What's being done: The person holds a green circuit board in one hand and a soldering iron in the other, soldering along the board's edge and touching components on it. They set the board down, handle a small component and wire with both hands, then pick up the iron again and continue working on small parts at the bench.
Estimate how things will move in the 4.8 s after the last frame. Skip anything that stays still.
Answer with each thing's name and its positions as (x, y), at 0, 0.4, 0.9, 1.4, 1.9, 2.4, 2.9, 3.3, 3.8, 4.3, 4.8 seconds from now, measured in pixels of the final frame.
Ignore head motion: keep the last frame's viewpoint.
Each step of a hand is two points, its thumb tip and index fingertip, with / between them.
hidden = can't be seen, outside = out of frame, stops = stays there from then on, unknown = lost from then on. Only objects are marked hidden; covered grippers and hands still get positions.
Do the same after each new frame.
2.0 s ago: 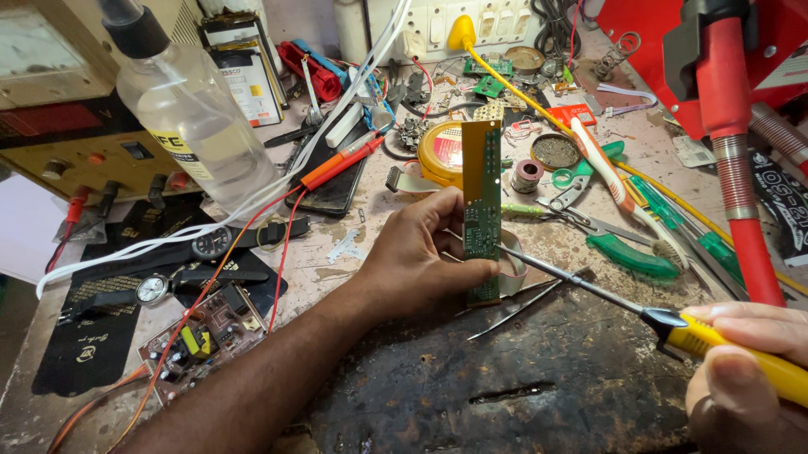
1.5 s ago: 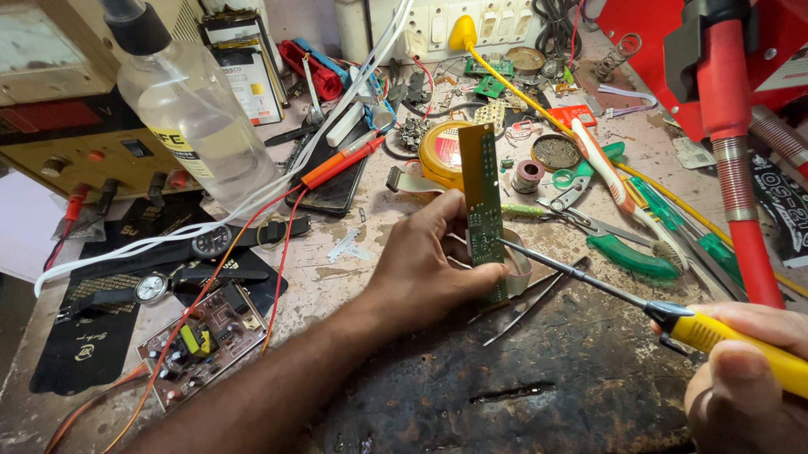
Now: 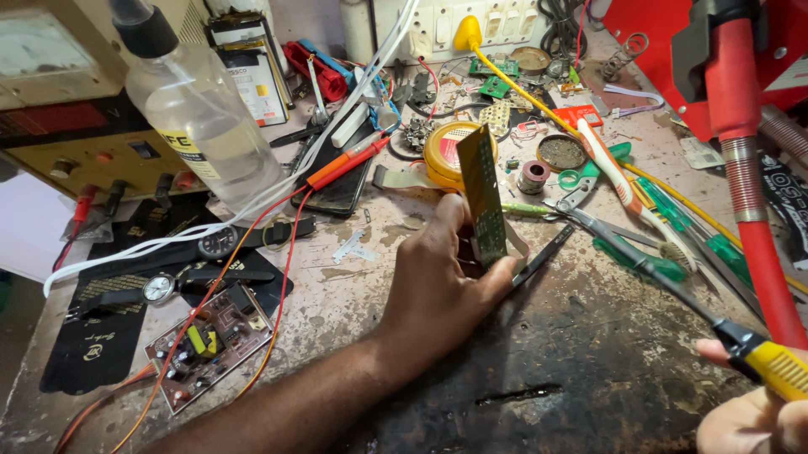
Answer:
long green and brown circuit board with ribbon cable: (484, 202) (509, 201) (539, 214) (554, 216) (558, 219) (561, 219) (556, 217) (556, 210) (553, 212) (487, 186) (470, 197)
yellow soldering iron: (760, 356) (738, 308) (775, 277) (781, 259) (771, 247) (744, 221) (731, 224) (715, 230) (737, 200) (734, 191) (707, 245)
left hand: (512, 257)/(478, 225) (510, 254)/(494, 218) (521, 263)/(518, 224) (525, 264)/(522, 225) (523, 265)/(524, 225) (525, 263)/(529, 226) (523, 261)/(527, 223) (524, 253)/(522, 217) (523, 256)/(520, 221) (505, 241)/(491, 209) (489, 245)/(482, 209)
right hand: (805, 370)/(774, 399) outside/(767, 330) (795, 273)/(772, 279) (784, 250)/(770, 259) (780, 227)/(771, 235) (768, 196)/(764, 204) (767, 206)/(764, 210) (735, 213)/(742, 203) (786, 163)/(779, 182) (787, 171)/(756, 190) (776, 244)/(737, 256)

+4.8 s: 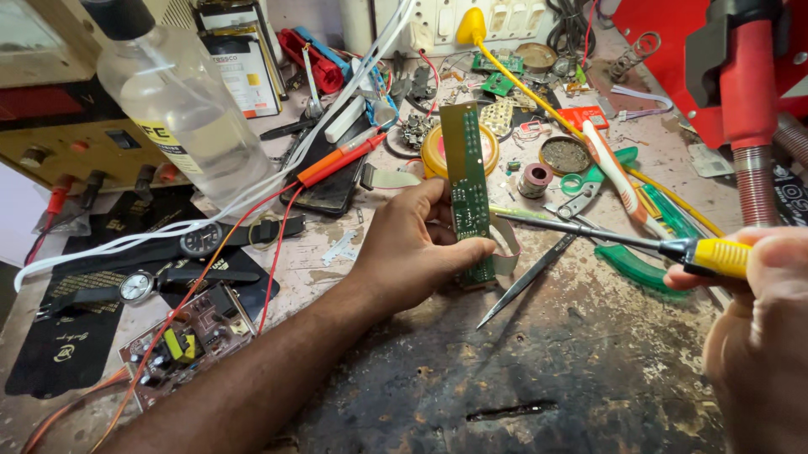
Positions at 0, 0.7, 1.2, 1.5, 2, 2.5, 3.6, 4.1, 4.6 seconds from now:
yellow soldering iron: (713, 255) (683, 264) (684, 268) (678, 269) (695, 269) (671, 278) (656, 287) (651, 289) (660, 285)
right hand: (786, 257)/(744, 267) (751, 271)/(720, 268) (758, 270)/(722, 273) (740, 271)/(723, 264) (771, 274)/(716, 274) (724, 287)/(712, 278) (697, 303)/(700, 297) (697, 318)/(700, 298) (706, 315)/(708, 296)

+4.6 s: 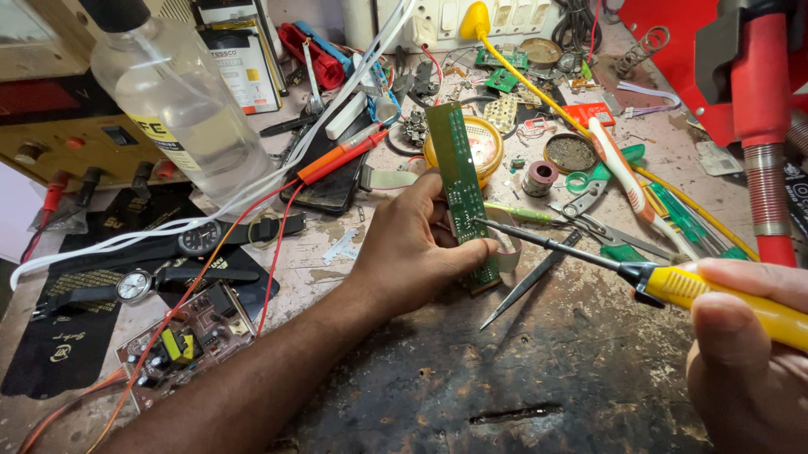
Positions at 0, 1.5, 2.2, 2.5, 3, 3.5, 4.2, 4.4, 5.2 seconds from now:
long green and brown circuit board with ribbon cable: (463, 197) (441, 209) (528, 371) (540, 372) (562, 368) (575, 360) (479, 185) (464, 177) (573, 231)
yellow soldering iron: (668, 284) (739, 268) (595, 257) (604, 250) (627, 233) (634, 227) (636, 217) (671, 233) (730, 168)
small seven-segment display: hidden hidden (516, 328) (522, 329) (531, 324) (535, 313) hidden hidden (522, 249)
left hand: (489, 245)/(475, 202) (463, 262)/(474, 226) (517, 300)/(521, 303) (513, 299)/(527, 301) (523, 311)/(553, 296) (517, 311)/(561, 290) (497, 243)/(491, 213) (483, 231)/(473, 207) (524, 275)/(517, 219)
right hand: (716, 314)/(717, 295) (755, 313)/(741, 290) (550, 329)/(605, 293) (556, 327)/(611, 283) (569, 313)/(630, 262) (578, 299)/(637, 256) (593, 278)/(637, 237) (680, 281)/(697, 229) (622, 216)/(729, 176)

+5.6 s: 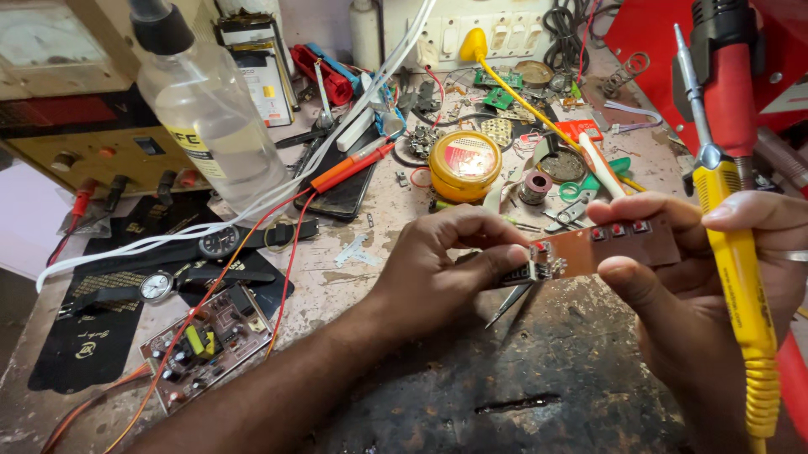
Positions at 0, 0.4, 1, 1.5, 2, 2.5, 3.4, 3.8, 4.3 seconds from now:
long green and brown circuit board with ribbon cable: (571, 255) (575, 259) (570, 260) (559, 257) (556, 253) (574, 242) (558, 209) (512, 190) (502, 196)
yellow soldering iron: (717, 187) (731, 193) (734, 198) (709, 194) (701, 195) (730, 180) (725, 178) (680, 206) (690, 248)
small seven-segment display: (520, 271) (516, 277) (514, 271) (518, 272) (518, 270) (534, 259) (508, 250) hidden hidden
left hand: (521, 257)/(524, 251) (517, 255)/(514, 252) (513, 254)/(519, 240) (502, 258)/(505, 252) (504, 254)/(517, 244) (533, 273)/(529, 233) (512, 262)/(505, 240) (485, 218)/(501, 205) (483, 229)/(497, 194)
right hand: (604, 256)/(701, 219) (603, 262)/(713, 225) (595, 267)/(706, 227) (575, 268)/(690, 228) (573, 265)/(682, 231) (603, 246)/(697, 202) (632, 231)/(715, 194) (615, 241)/(657, 213) (687, 274)/(699, 236)

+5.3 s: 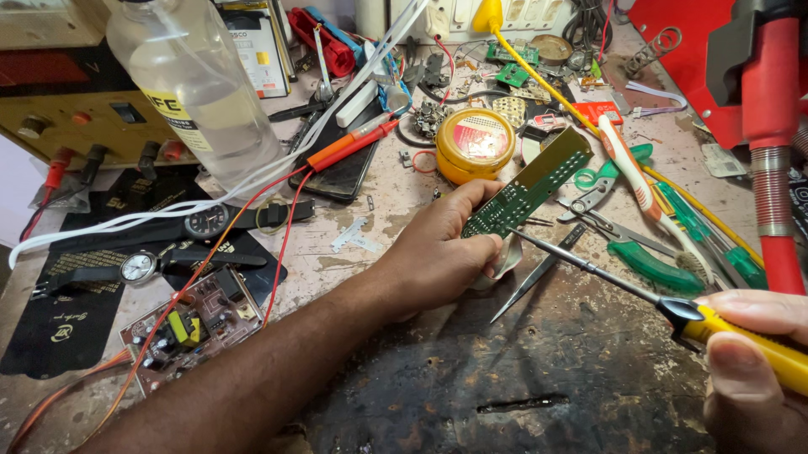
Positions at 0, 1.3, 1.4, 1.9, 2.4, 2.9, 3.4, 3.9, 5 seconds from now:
yellow soldering iron: (707, 327) (701, 328) (671, 335) (638, 351) (646, 341) (625, 357) (629, 350) (622, 356) (702, 309)
right hand: (740, 354)/(733, 334) (701, 341)/(727, 324) (658, 346)/(710, 334) (616, 363)/(666, 346) (603, 361)/(643, 350) (603, 373)/(649, 358) (600, 366)/(637, 354) (600, 370)/(641, 355) (720, 334)/(746, 320)

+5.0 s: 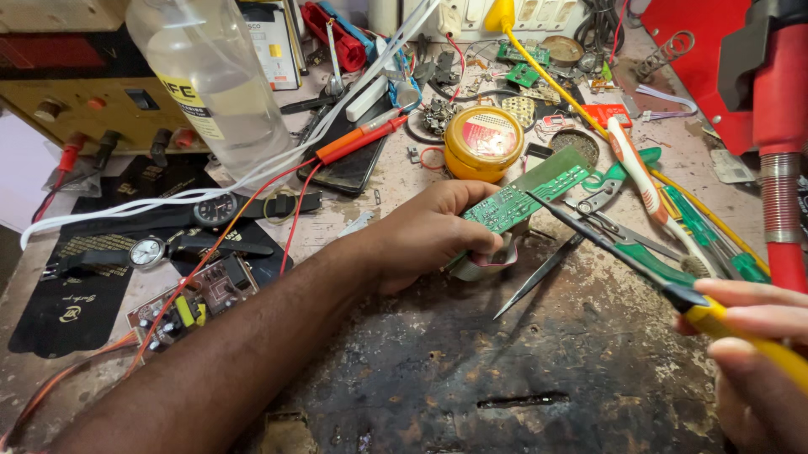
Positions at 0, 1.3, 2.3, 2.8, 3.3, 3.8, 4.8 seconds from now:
long green and brown circuit board with ribbon cable: (519, 201) (527, 203) (533, 201) (530, 201) (537, 205) (537, 204) (532, 207)
yellow soldering iron: (707, 315) (709, 320) (728, 279) (799, 278) (751, 259) (735, 250) (720, 250)
left hand: (492, 249)/(521, 219) (506, 250)/(524, 198) (516, 255)/(535, 199) (518, 252)/(528, 199) (515, 252)/(529, 209) (514, 252)/(531, 208) (504, 249)/(525, 195)
right hand: (725, 341)/(752, 327) (719, 335)/(719, 327) (786, 277)/(729, 295) outside/(799, 285) (783, 256)/(761, 267) (768, 240)/(745, 252) (749, 236)/(727, 244)

